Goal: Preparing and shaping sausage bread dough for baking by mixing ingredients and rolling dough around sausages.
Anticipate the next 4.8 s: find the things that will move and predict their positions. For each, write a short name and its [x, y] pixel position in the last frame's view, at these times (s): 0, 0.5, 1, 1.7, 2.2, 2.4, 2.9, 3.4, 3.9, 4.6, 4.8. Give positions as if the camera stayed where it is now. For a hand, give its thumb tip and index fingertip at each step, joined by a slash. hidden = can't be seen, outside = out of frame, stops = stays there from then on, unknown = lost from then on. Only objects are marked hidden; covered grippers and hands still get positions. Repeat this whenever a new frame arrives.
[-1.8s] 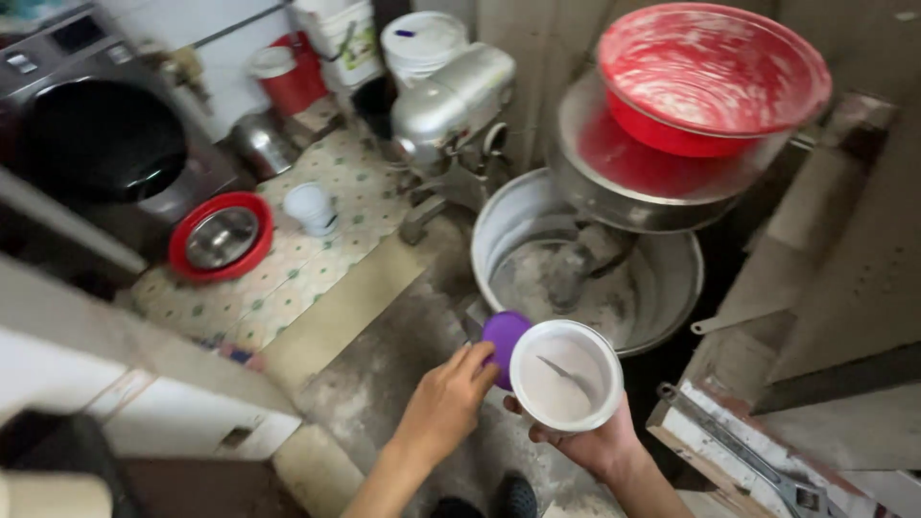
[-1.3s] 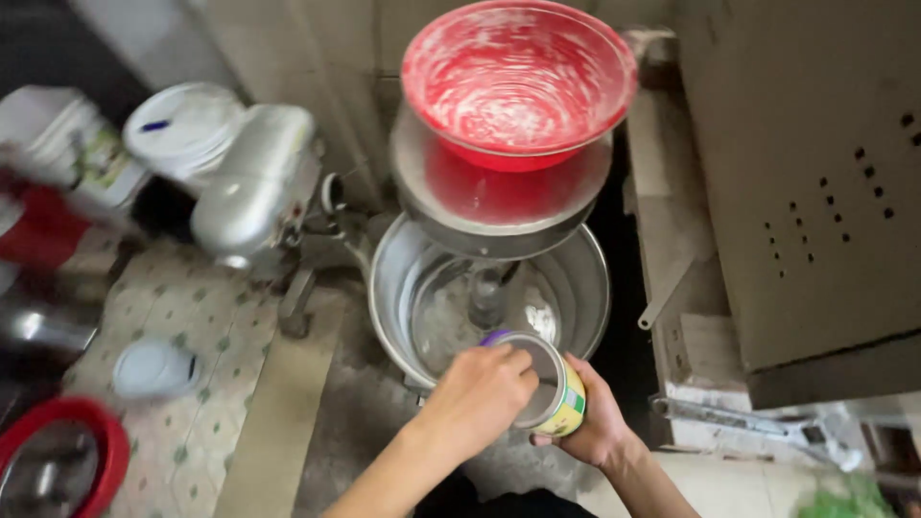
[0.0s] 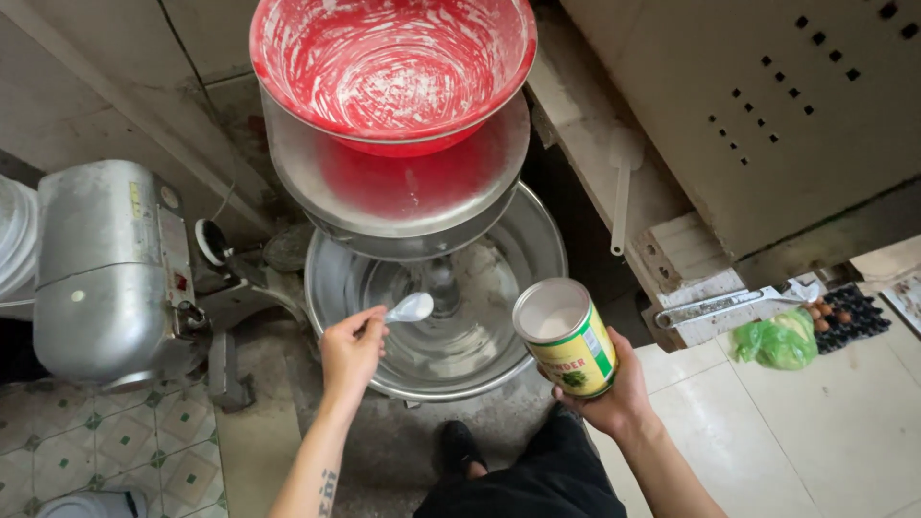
yellow powder can: [567, 340] [555, 344] [544, 345] [526, 366] [517, 355] [516, 355] [540, 369] [633, 408] outside outside outside
small plastic spoon: [404, 311] [359, 301] [342, 285] [405, 312] [462, 335] [439, 324] [338, 288] [549, 324] outside outside outside
left hand: [379, 321]/[384, 311] [334, 315]/[338, 304] [329, 307]/[331, 293] [469, 355]/[479, 341] [427, 346]/[435, 332] [404, 339]/[411, 319] [324, 303]/[325, 290] [517, 365]/[530, 337] outside outside unknown
right hand: [609, 327]/[567, 330] [598, 331]/[557, 333] [585, 331]/[547, 334] [557, 337]/[525, 347] [555, 333]/[519, 341] [557, 335]/[521, 345] [583, 353]/[546, 357] [686, 397]/[636, 395] outside outside outside

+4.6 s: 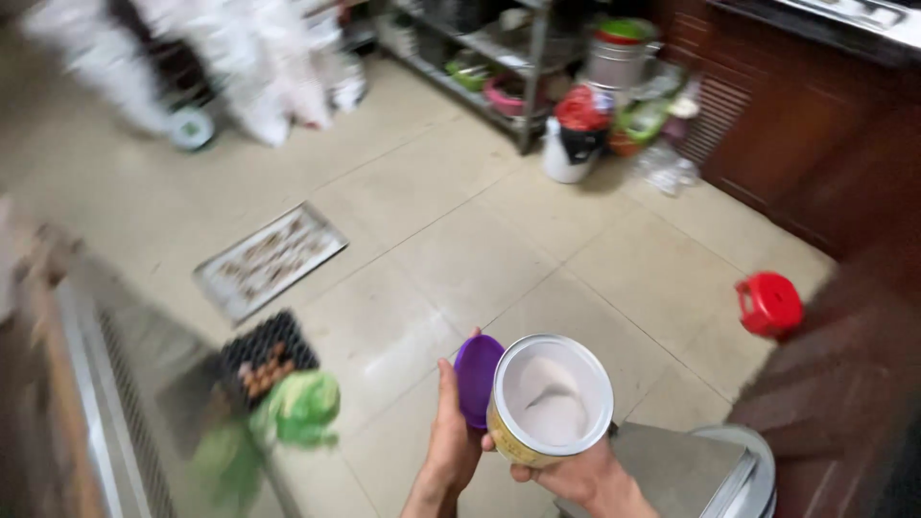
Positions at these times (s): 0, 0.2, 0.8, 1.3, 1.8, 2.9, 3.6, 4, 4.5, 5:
yellow powder can: [550, 403] [543, 299] [908, 263] outside hidden hidden hidden hidden hidden hidden
purple plastic lid: [479, 380] [519, 204] outside outside hidden hidden hidden hidden hidden hidden
small plastic spoon: [550, 396] [547, 295] hidden hidden hidden hidden hidden hidden hidden hidden
left hand: [444, 360]/[479, 329] [513, 216]/[533, 195] outside outside unknown
right hand: [571, 382]/[512, 381] [562, 309]/[569, 286] outside outside unknown

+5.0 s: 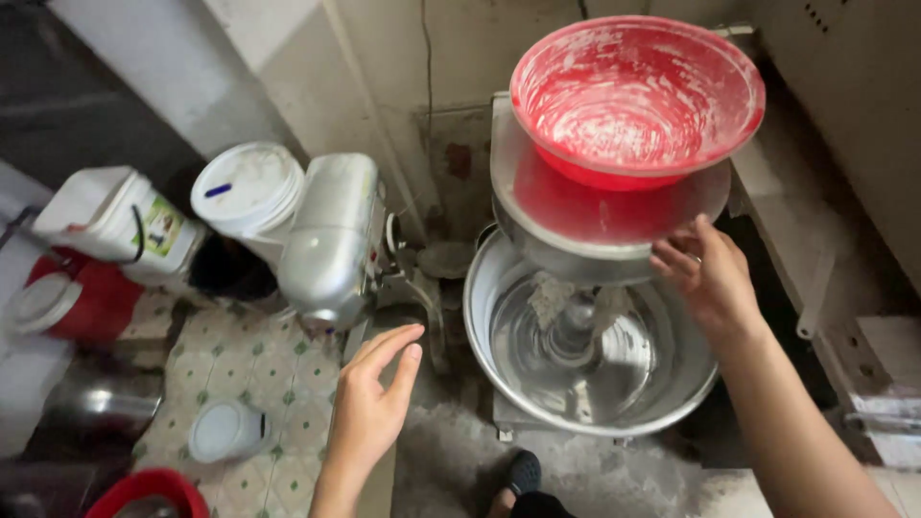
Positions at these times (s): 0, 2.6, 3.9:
floury red plastic basin: [636, 104] hidden outside
left hand: [417, 353]/[419, 333] outside [797, 449]/[864, 436]

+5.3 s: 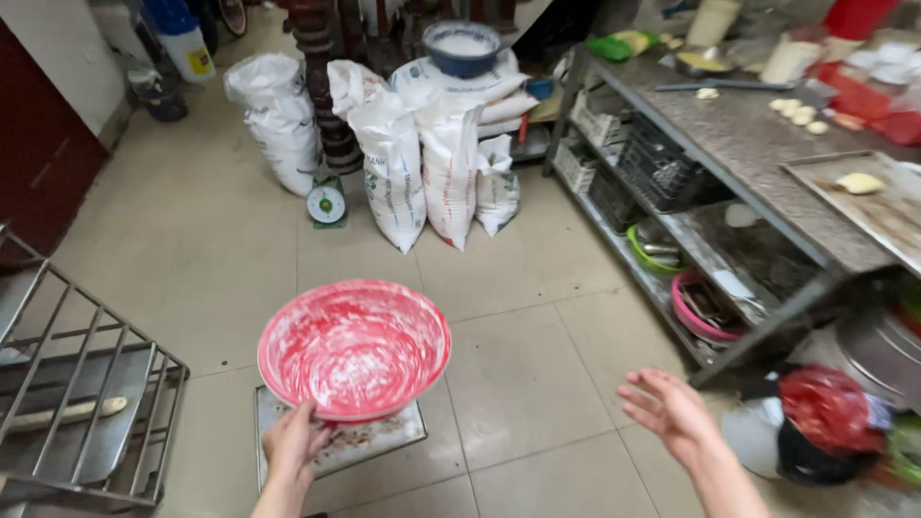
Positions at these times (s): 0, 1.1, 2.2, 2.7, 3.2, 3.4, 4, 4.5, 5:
floury red plastic basin: [354, 350] [300, 180] [323, 119] [323, 119] hidden hidden hidden hidden hidden
left hand: [309, 408]/[312, 410] [288, 231]/[295, 238] [311, 177]/[301, 181] [490, 103]/[479, 90] [621, 86]/[641, 100] [668, 78]/[678, 85] [680, 114]/[684, 116] [641, 81]/[641, 82] [642, 90]/[647, 87]
right hand: [649, 375]/[641, 373] [422, 130]/[422, 142] [417, 142]/[411, 151] [486, 114]/[475, 115] [624, 94]/[635, 90] [669, 138]/[684, 136] [722, 175]/[732, 180] [688, 94]/[681, 101] [654, 106]/[651, 110]

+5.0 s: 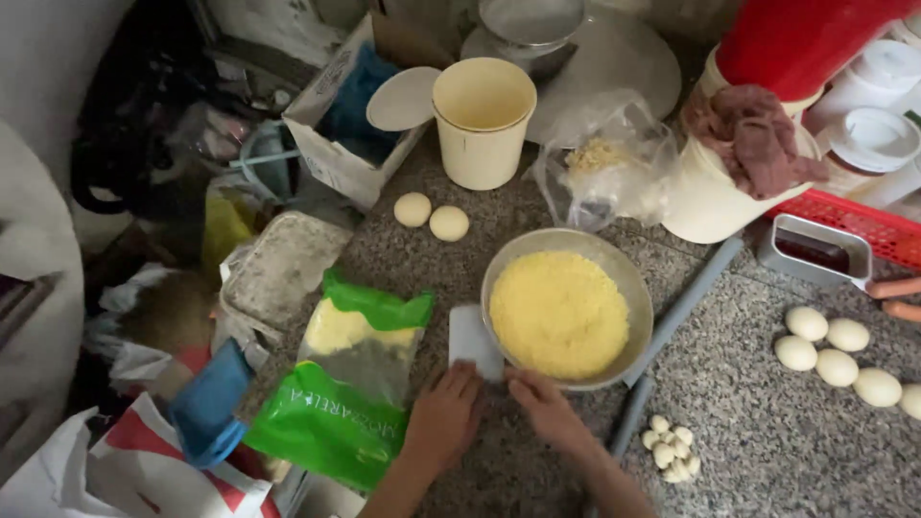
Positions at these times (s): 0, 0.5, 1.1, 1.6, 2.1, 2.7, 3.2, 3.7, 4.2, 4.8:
white plastic dough scraper: [472, 341] [472, 351] [439, 264] [473, 254] [444, 255] stops
piece of dough: [449, 223] [449, 223] [447, 215] [472, 216] [498, 242] [500, 421] outside outside hidden hidden
short gray rolling pin: [629, 420] [629, 420] hidden hidden hidden [605, 436] outside outside outside outside
left hand: [480, 399]/[478, 372] [473, 345]/[458, 360] [431, 269]/[430, 276] [462, 250]/[453, 254] [501, 230]/[495, 220] [481, 393]/[504, 385] outside/[770, 488] outside/[835, 480] [878, 500]/[816, 441] outside/[856, 466]
right hand: [514, 384]/[505, 374] [500, 386]/[495, 374] [453, 211]/[467, 197] [454, 223]/[481, 204] [531, 219]/[510, 229] [563, 486]/[580, 459] outside outside outside outside

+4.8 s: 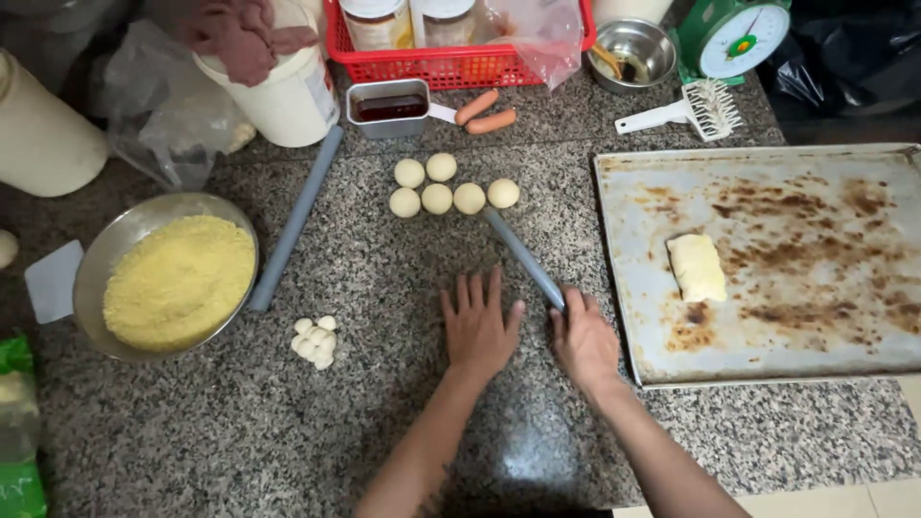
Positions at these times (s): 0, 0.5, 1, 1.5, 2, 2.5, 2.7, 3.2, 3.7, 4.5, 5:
short gray rolling pin: [525, 260] [483, 361] [484, 370] [485, 364] [482, 391] [485, 373] [481, 379] [484, 359] [480, 330] [478, 338] [479, 298]
left hand: [521, 302]/[496, 269] [460, 365]/[452, 333] [462, 344]/[449, 308] [453, 378]/[452, 343] [460, 384]/[446, 342] [461, 366]/[456, 337] [458, 351]/[444, 314] [442, 373]/[459, 344] [464, 319]/[455, 288] [453, 334]/[454, 302] [462, 268]/[450, 234]
right hand: [551, 315]/[558, 294] [508, 361]/[512, 348] [505, 337]/[512, 306] [510, 367]/[514, 355] [508, 371]/[520, 333] [508, 362]/[515, 356] [501, 347]/[507, 317] [518, 369]/[515, 351] [497, 318]/[505, 282] [500, 333]/[505, 301] [490, 246]/[505, 222]

